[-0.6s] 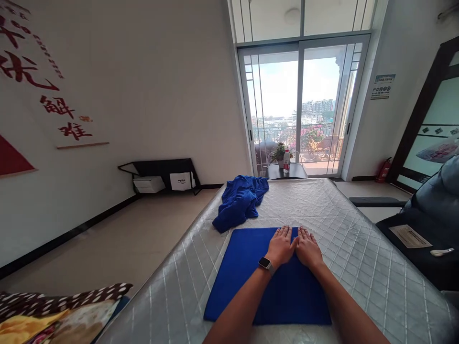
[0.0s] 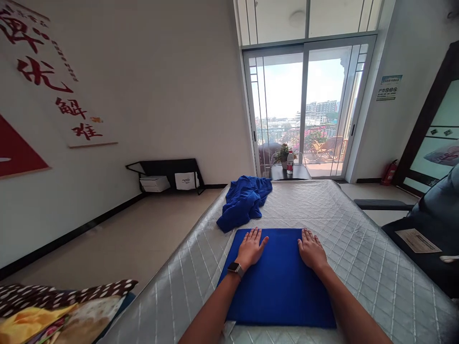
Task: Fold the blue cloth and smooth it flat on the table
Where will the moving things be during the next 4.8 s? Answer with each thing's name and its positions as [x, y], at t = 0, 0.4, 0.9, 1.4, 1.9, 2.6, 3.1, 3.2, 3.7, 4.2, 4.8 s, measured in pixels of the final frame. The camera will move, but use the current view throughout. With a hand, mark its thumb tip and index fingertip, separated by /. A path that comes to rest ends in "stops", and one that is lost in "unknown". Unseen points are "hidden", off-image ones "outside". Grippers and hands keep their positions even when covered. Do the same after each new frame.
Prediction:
left hand: [268, 239]/[262, 230] [256, 239]/[250, 230] unknown

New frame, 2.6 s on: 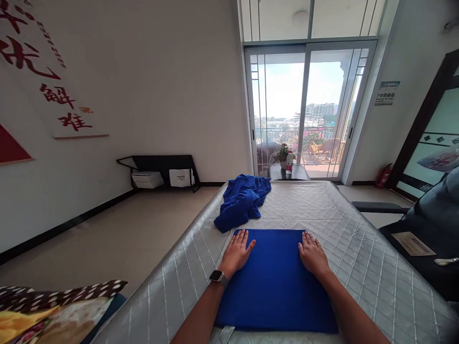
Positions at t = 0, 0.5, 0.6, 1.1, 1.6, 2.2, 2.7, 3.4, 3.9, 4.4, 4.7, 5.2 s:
left hand: [254, 243]/[248, 232] [255, 243]/[247, 232] [255, 243]/[247, 232] [255, 242]/[247, 232] [306, 244]/[304, 235] [252, 237]/[244, 229] [252, 238]/[243, 228] [286, 243]/[280, 232] [277, 245]/[271, 234] [252, 244]/[243, 233] stops
right hand: [300, 245]/[304, 234] [300, 243]/[303, 231] [300, 243]/[303, 232] [300, 243]/[304, 232] [305, 246]/[304, 233] [301, 243]/[304, 232] [300, 243]/[303, 232] [300, 246]/[304, 234] [300, 245]/[304, 234] [300, 246]/[303, 234] [299, 246]/[303, 234] [302, 256]/[306, 242]

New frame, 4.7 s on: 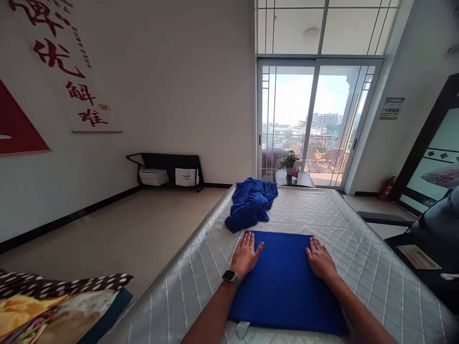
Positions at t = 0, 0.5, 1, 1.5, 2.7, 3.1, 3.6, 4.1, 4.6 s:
left hand: [263, 244]/[253, 234] [263, 244]/[253, 234] [301, 258]/[292, 243] [280, 254]/[272, 242] [260, 252]/[250, 240] [309, 271]/[301, 251] [282, 269]/[274, 252] [261, 267]/[254, 250] [261, 268]/[253, 250]
right hand: [308, 250]/[312, 239] [311, 259]/[314, 247] [312, 259]/[315, 247] [312, 259]/[315, 246] [314, 267]/[316, 253] [315, 268]/[316, 254] [316, 268]/[317, 253] [315, 268]/[317, 254] [317, 281]/[318, 264]

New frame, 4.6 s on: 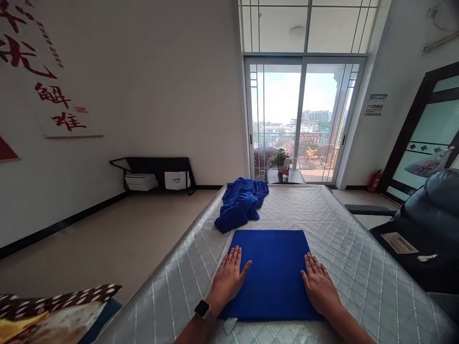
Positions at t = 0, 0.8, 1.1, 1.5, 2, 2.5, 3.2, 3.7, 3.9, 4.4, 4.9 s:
left hand: [249, 265]/[242, 249] [279, 277]/[275, 257] [244, 282]/[238, 260] [244, 283]/[238, 261] [296, 304]/[294, 272] [262, 308]/[260, 277] [236, 309]/[229, 278] [237, 308]/[230, 280] [257, 298]/[250, 270] [299, 270]/[293, 250] [244, 271]/[239, 252]
right hand: [303, 274]/[305, 257] [305, 274]/[306, 258] [304, 274]/[306, 258] [305, 283]/[307, 265] [306, 295]/[308, 274] [306, 295]/[308, 274] [304, 295]/[308, 274] [299, 262]/[302, 248] stops

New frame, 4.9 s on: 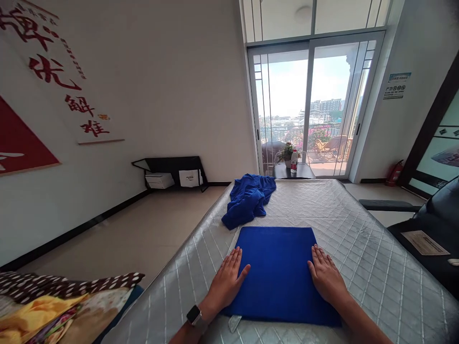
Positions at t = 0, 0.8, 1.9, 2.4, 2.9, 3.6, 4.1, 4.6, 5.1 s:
right hand: [310, 264]/[312, 249] [304, 252]/[307, 238] [308, 253]/[310, 239] [307, 251]/[311, 239] [306, 250]/[309, 238] [304, 240]/[308, 230] stops

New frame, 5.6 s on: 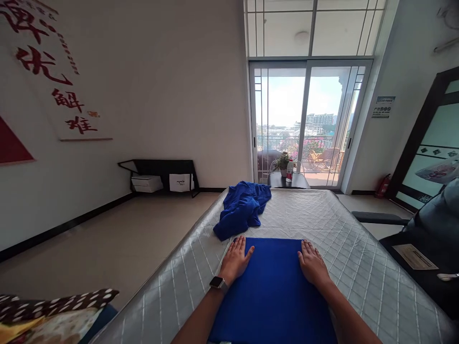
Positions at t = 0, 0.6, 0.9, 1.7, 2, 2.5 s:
left hand: [254, 249]/[246, 238] [300, 255]/[295, 242] [290, 254]/[283, 242] [250, 248]/[242, 238] [250, 249]/[241, 238] [256, 250]/[248, 238]
right hand: [300, 254]/[303, 242] [302, 257]/[303, 244] [301, 256]/[304, 243] [300, 256]/[303, 244] [301, 260]/[304, 248] [302, 265]/[305, 251]

